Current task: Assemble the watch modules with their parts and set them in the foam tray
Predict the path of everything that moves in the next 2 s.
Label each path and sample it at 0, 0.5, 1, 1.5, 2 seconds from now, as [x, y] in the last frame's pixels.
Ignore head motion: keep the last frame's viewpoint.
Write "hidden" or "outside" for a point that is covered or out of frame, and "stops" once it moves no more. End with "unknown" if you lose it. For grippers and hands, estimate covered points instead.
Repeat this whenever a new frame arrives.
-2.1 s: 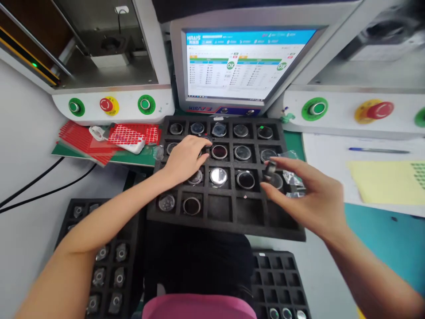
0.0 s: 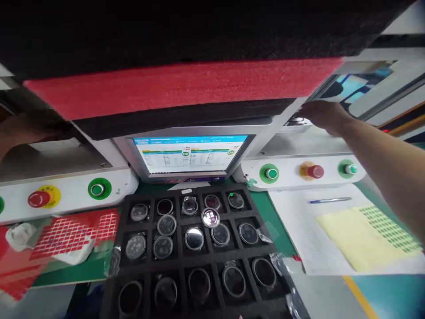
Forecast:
round watch module with reflective face: [167, 225] [167, 225] [167, 225] [173, 225] [177, 224]
round smartwatch with lit display: hidden hidden [161, 278] [178, 270] [178, 270]
round watch module with dark face: [298, 121] [281, 167] [250, 249] [221, 262] [221, 262]

